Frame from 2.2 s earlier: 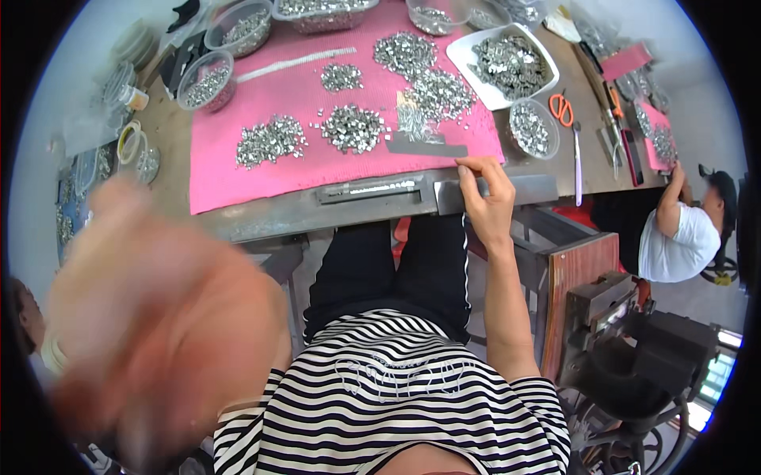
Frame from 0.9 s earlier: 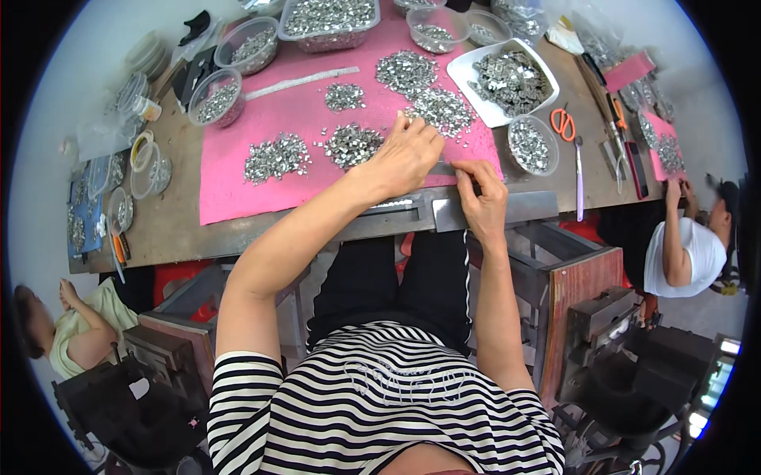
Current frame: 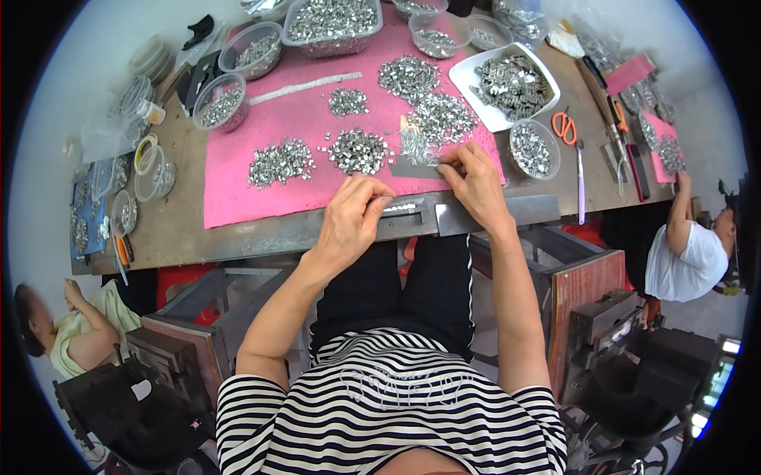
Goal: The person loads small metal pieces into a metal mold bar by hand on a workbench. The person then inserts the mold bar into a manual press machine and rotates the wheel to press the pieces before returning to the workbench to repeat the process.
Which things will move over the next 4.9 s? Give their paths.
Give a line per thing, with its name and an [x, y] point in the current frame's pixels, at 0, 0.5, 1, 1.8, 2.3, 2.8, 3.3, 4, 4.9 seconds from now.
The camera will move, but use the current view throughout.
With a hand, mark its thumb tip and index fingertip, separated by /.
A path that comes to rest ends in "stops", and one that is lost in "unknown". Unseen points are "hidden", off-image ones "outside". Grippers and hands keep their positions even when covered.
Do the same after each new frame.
left hand: [382, 198]/[382, 194] [396, 201]/[396, 198] [396, 205]/[396, 200] [393, 215]/[397, 200] [394, 215]/[394, 195] [397, 211]/[395, 188] [290, 185]/[289, 178] [295, 181]/[291, 178] [295, 188]/[292, 185]
right hand: [447, 164]/[449, 159] [453, 160]/[456, 159] [446, 182]/[447, 175] [414, 202]/[415, 199] [410, 205]/[410, 197] [413, 202]/[416, 198] [382, 166]/[379, 162] [333, 162]/[328, 158] [300, 134]/[299, 131]

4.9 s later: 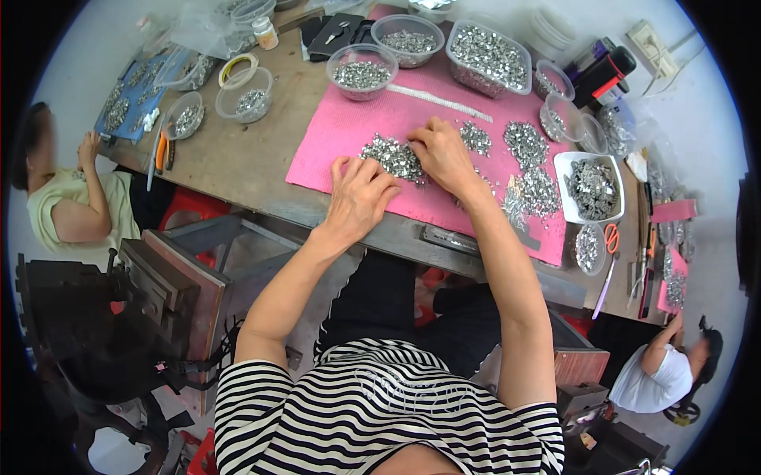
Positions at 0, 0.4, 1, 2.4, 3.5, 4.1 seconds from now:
left hand: [393, 188]/[391, 183] [393, 187]/[392, 182] [410, 199]/[409, 194] [441, 243]/[448, 222] [364, 172]/[363, 166] [375, 172]/[371, 167]
right hand: [415, 140]/[413, 136] [424, 144]/[426, 140] [445, 201]/[446, 196] [462, 242]/[468, 236] [421, 150]/[424, 149] [448, 209]/[451, 202]

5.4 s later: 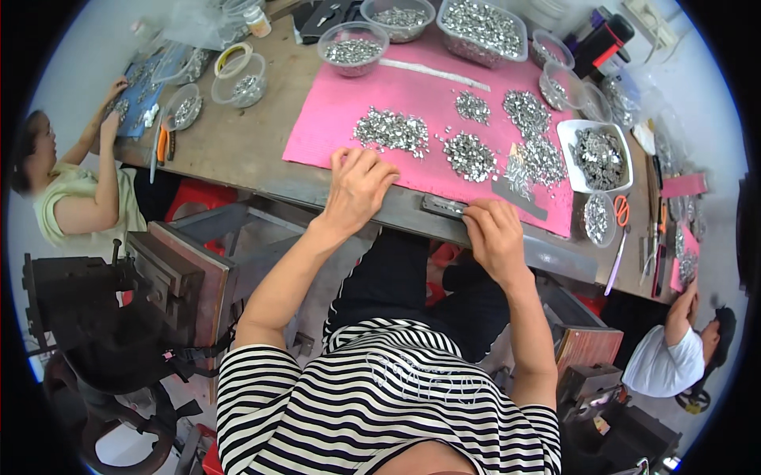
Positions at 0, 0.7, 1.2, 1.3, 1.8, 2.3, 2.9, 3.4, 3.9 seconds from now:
left hand: [394, 177]/[392, 172] [394, 176]/[392, 171] [392, 173]/[391, 171] [393, 174]/[392, 171] [454, 205]/[455, 202] [463, 212]/[463, 206] [439, 199]/[438, 190] [376, 148]/[375, 144] [383, 150]/[382, 147]
right hand: [470, 216]/[471, 210] [421, 125]/[424, 123] [416, 127]/[419, 125] [428, 130]/[431, 129] [471, 190]/[472, 181] [486, 189]/[489, 185] [488, 193]/[491, 188] [482, 207]/[484, 203] [478, 213]/[482, 209]

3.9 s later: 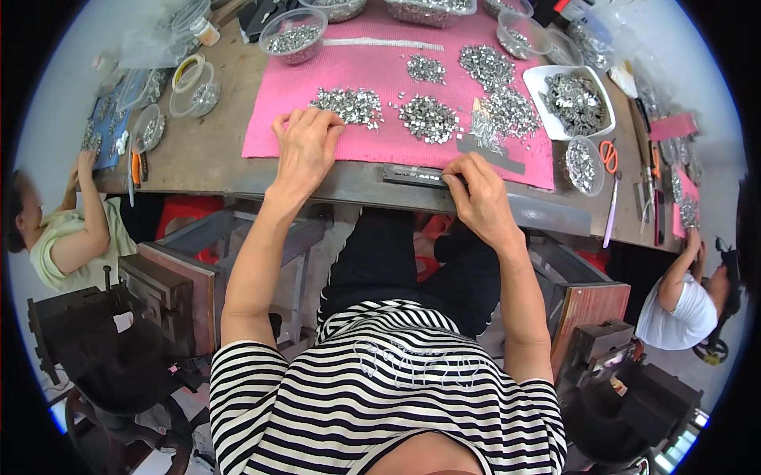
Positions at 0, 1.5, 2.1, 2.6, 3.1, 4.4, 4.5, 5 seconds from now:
dark metal mold bar: [430, 178] [430, 178] [430, 178] [430, 178] [430, 178] [447, 176] [445, 177] [451, 183]
left hand: [341, 130]/[339, 126] [365, 145]/[361, 134] [332, 137]/[328, 131] [328, 135]/[328, 129] [335, 139]/[335, 134] [434, 183]/[442, 152] [431, 183]/[434, 150] [406, 175]/[406, 151]
right hand: [449, 177]/[452, 172] [481, 165]/[477, 161] [480, 166]/[475, 162] [478, 166]/[474, 161] [474, 165]/[471, 159] [467, 177]/[469, 152] [470, 179]/[472, 153] [483, 223]/[501, 193]

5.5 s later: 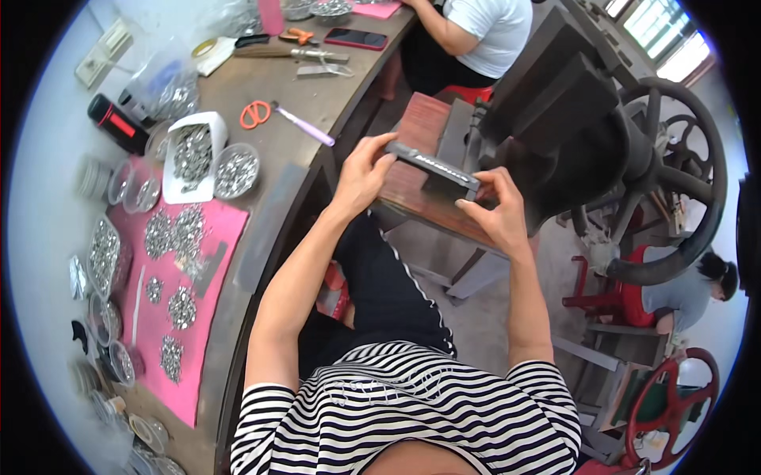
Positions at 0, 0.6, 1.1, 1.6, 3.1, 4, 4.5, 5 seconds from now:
dark metal mold bar: [433, 167] [461, 156] [468, 153] [472, 149] [472, 147] [432, 151] [488, 135] [469, 142]
left hand: [389, 159]/[391, 137] [460, 136]/[463, 121] [474, 201]/[456, 141] [483, 195]/[474, 140] [483, 192]/[473, 139] [425, 136]/[428, 125] [486, 122]/[487, 82] [473, 168]/[471, 150]
right hand: [458, 203]/[470, 181] [509, 214]/[527, 198] [638, 249]/[641, 258] [709, 192]/[706, 198] [709, 156]/[711, 170] [661, 244]/[683, 254] unknown

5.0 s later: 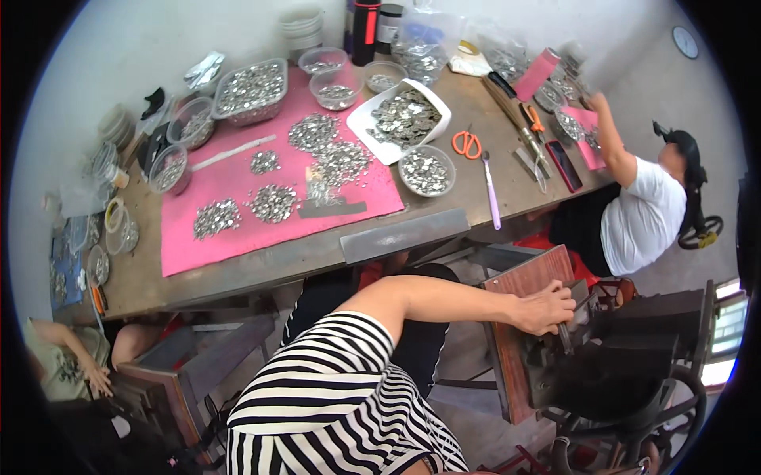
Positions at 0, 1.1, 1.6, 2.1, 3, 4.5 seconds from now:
dark metal mold bar: [566, 318] [284, 233] [280, 241] [282, 236] stops
left hand: [552, 336]/[564, 324] [307, 249]/[305, 230] [218, 272]/[226, 264] [288, 253]/[276, 236] [363, 218]/[361, 190] [314, 235]/[311, 230]
right hand: [635, 465]/[652, 463] [345, 243]/[346, 215] [339, 241]/[342, 216] [336, 229]/[336, 216] [380, 214]/[370, 191] [329, 234]/[328, 227]

